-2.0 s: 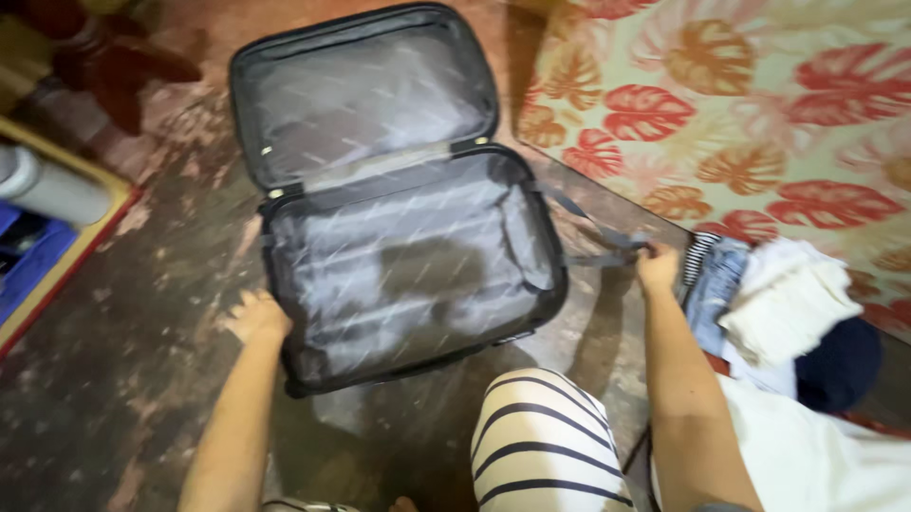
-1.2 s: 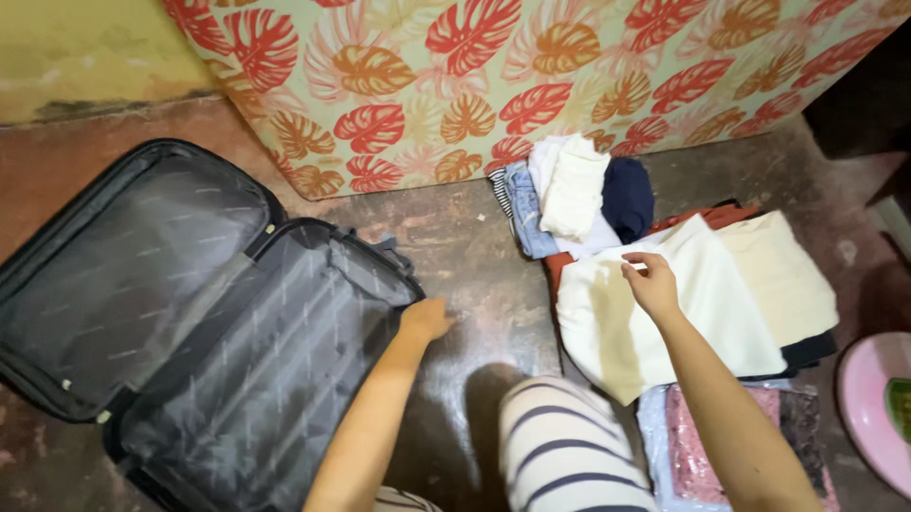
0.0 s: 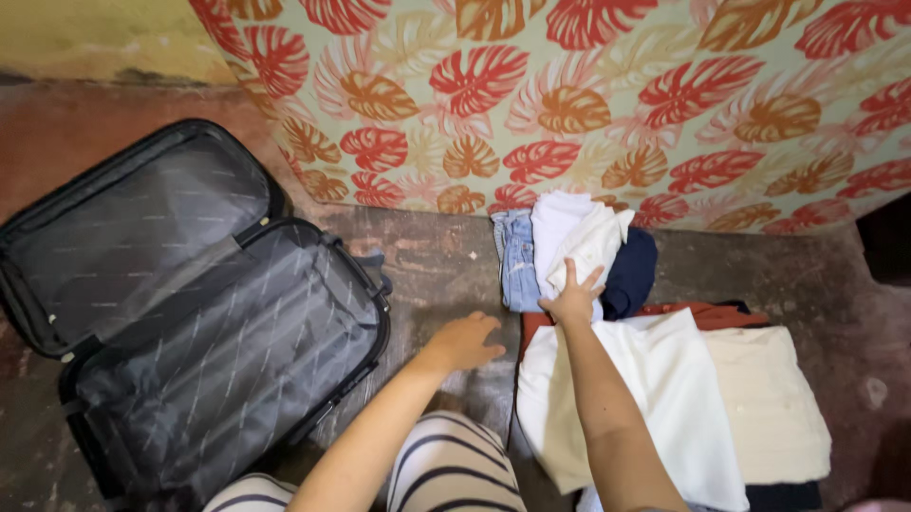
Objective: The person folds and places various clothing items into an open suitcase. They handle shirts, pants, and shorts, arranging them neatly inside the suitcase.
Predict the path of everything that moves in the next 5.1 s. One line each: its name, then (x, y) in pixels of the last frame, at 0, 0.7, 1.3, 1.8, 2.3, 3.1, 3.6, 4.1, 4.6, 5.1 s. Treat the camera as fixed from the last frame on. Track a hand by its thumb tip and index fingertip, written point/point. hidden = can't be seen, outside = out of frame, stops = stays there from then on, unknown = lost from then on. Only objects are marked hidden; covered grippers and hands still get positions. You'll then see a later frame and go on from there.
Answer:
bundle of white and cream clothes: (579, 246) (590, 251) (489, 314) (493, 352) (494, 356) (461, 446) stops
light blue denim shorts: (518, 259) (518, 259) (518, 259) (518, 259) (570, 231) (450, 307) (445, 327) (475, 297) (443, 278) (435, 281)
large white folded garment: (641, 405) (641, 405) (641, 405) (641, 405) (641, 405) (641, 405) (641, 405) (641, 405) (594, 417) (569, 405)
left hand: (502, 353)/(498, 325) (499, 313)/(492, 303) (482, 327)/(473, 302) (475, 368)/(455, 343) (483, 329)/(475, 317) (433, 315)/(435, 289) (413, 318)/(403, 278) (444, 295)/(438, 270) (458, 328)/(440, 302) (535, 382)/(534, 376)
right hand: (541, 307)/(567, 262) (627, 268)/(647, 241) (508, 407)/(492, 368) (540, 315)/(543, 277) (587, 253)/(596, 242) (499, 322)/(494, 297) (494, 327)/(500, 293) (635, 381)/(672, 369) (648, 431)/(664, 417) (518, 424)/(526, 393)

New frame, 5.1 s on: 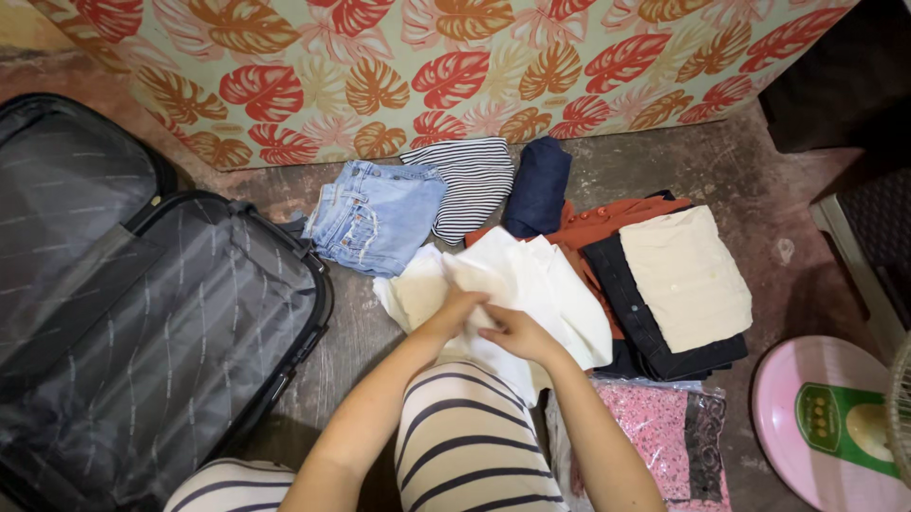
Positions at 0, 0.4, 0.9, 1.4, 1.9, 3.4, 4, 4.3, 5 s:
large white folded garment: (524, 302) (475, 296) (449, 301) (320, 311) stops
white garment in plastic bag: (561, 448) (561, 448) (561, 448) (561, 448) (623, 470) (24, 375) outside outside outside
pink floral garment in plastic bag: (652, 444) (652, 444) (652, 444) (652, 444) (689, 489) hidden (202, 299) (207, 300) (217, 304)
left hand: (489, 294)/(487, 290) (436, 271)/(420, 260) (420, 281)/(414, 261) (500, 257)/(500, 221) (497, 319)/(492, 317) (36, 329)/(42, 302) (99, 408)/(93, 379) (79, 386)/(98, 355) (85, 416)/(18, 425)
right hand: (481, 334)/(482, 304) (534, 305)/(542, 291) (488, 299)/(490, 284) (539, 437)/(582, 406) (668, 448)/(679, 419) (236, 187)/(212, 212) (236, 261)/(238, 242) (249, 276)/(254, 252) (261, 296)/(263, 266)

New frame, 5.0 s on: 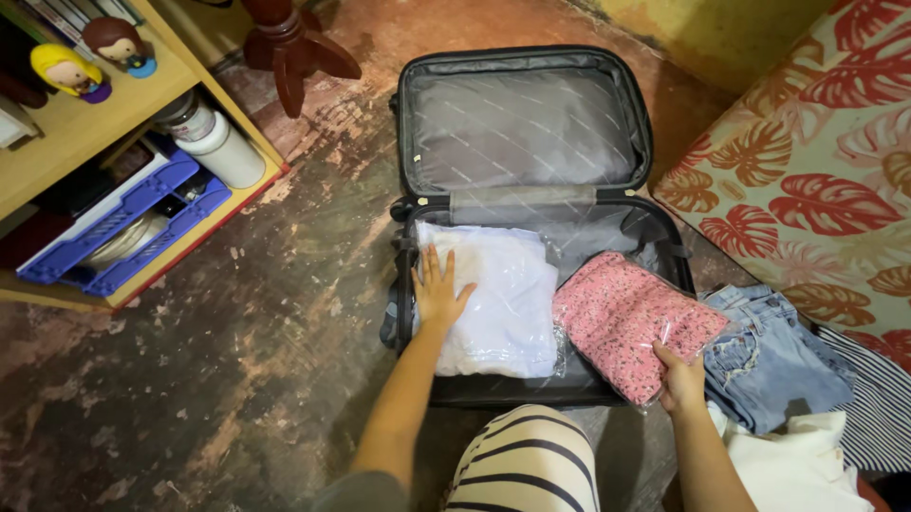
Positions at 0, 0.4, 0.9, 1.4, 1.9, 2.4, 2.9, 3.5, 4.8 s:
pink floral garment in plastic bag: (636, 324) (649, 329) (655, 330) (667, 332) (593, 308) (483, 282) (468, 277) stops
left hand: (475, 284)/(448, 250) (492, 273)/(468, 242) (565, 305)/(552, 274) (529, 278)/(512, 247) (459, 261)/(453, 245) (441, 306)/(422, 274) (426, 300)/(427, 284) (468, 263)/(458, 234) outside/(851, 510)
right hand: (655, 346)/(674, 323) (667, 355)/(695, 336) (673, 348)/(703, 327) (695, 357)/(727, 332) (614, 323)/(638, 300) (502, 333)/(494, 332) (503, 323)/(517, 316) (473, 356)/(468, 319) outside

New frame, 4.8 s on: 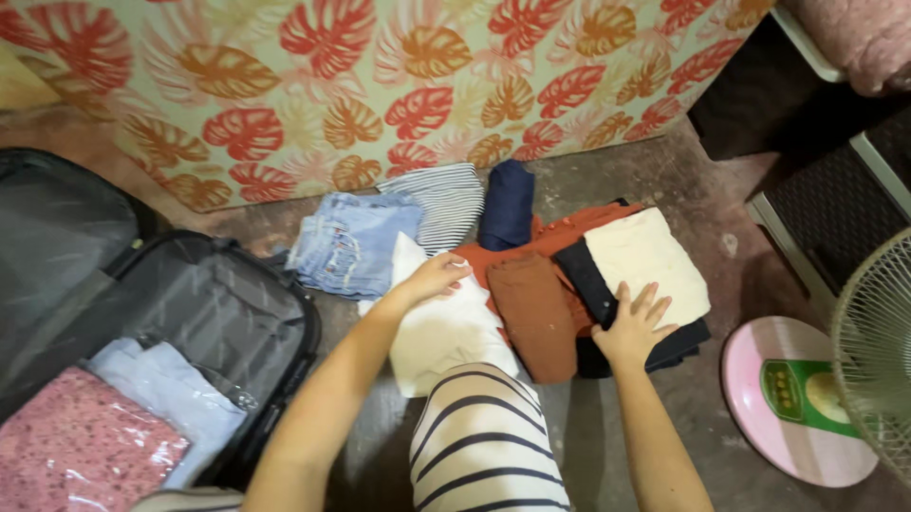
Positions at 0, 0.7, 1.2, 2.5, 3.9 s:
brown folded garment: (534, 313) (540, 324) (440, 316) (443, 314) (415, 288)
folded cream and black clothes: (643, 270) (664, 276) (711, 248) (378, 220) (378, 220)
rust orange collared shirt: (562, 242) (562, 242) (562, 242) (562, 242) (633, 223)
left hand: (467, 272)/(463, 267) (540, 321)/(528, 299) (421, 300)/(432, 294) (483, 307)/(477, 277) (529, 268)/(506, 210)
right hand: (596, 328)/(626, 283) (637, 310)/(667, 267) (734, 253)/(759, 236) (552, 323)/(547, 334) (649, 196)/(644, 181)

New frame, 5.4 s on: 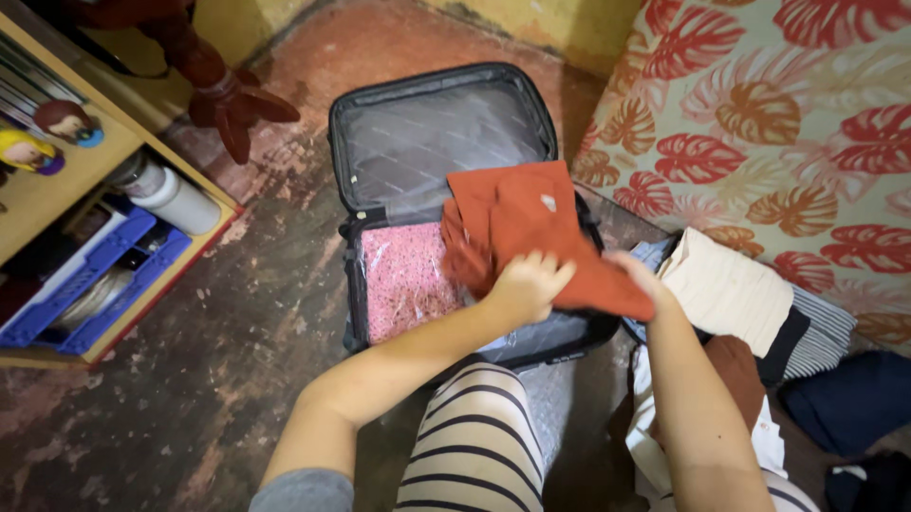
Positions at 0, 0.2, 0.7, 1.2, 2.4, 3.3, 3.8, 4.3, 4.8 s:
rust orange collared shirt: (530, 239) (531, 281) (530, 276) (529, 283) (538, 279) (535, 275) (518, 263) (528, 204) (467, 260)
left hand: (548, 295)/(568, 264) (538, 356)/(550, 326) (539, 321)/(546, 300) (487, 300)/(460, 304) (509, 277)/(501, 267) (506, 300)/(500, 295) (556, 281)/(557, 262) (491, 140)/(497, 117) (386, 245)/(367, 224)
right hand: (608, 257)/(589, 261) (607, 324)/(594, 306) (632, 310)/(605, 291) (593, 343)/(589, 325) (621, 329)/(593, 314) (612, 308)/(613, 292) (562, 267)/(573, 245) (628, 294)/(630, 292) (536, 286)/(559, 279)

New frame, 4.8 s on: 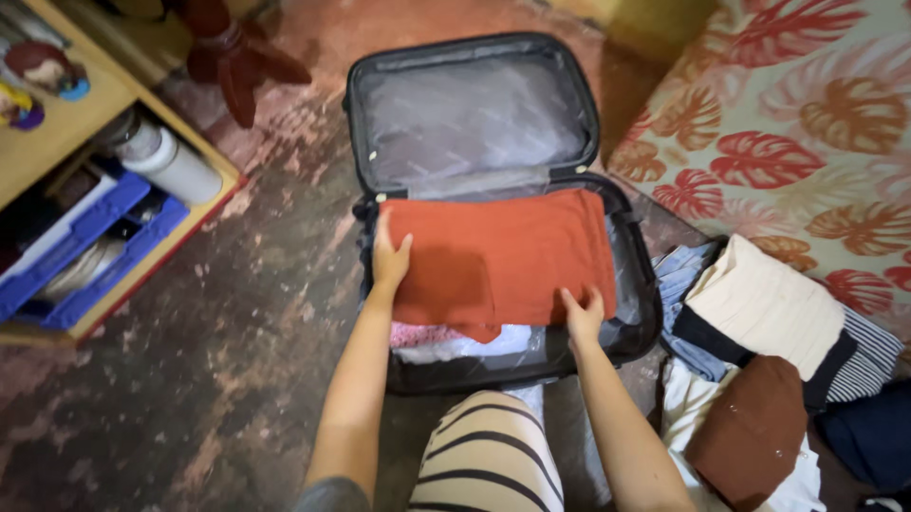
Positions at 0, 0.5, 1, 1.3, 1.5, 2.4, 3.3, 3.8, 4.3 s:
navy blue folded garment: (868, 438) (868, 438) (868, 438) (868, 438) (868, 438) (909, 438) outside (792, 257) (747, 324)
left hand: (409, 240)/(389, 215) (437, 242)/(409, 216) (432, 243)/(407, 215) (428, 243)/(404, 217) (427, 242)/(406, 216) (759, 393)/(755, 369) (906, 417)/(865, 353) (824, 307)/(814, 251) (705, 436)/(719, 420)
right hand: (567, 294)/(591, 287) (542, 268)/(555, 247) (558, 232)/(576, 218) (590, 253)/(594, 233) (682, 306)/(683, 284) (910, 462)/outside outside (906, 284)/(806, 248) (770, 301)/(729, 270)

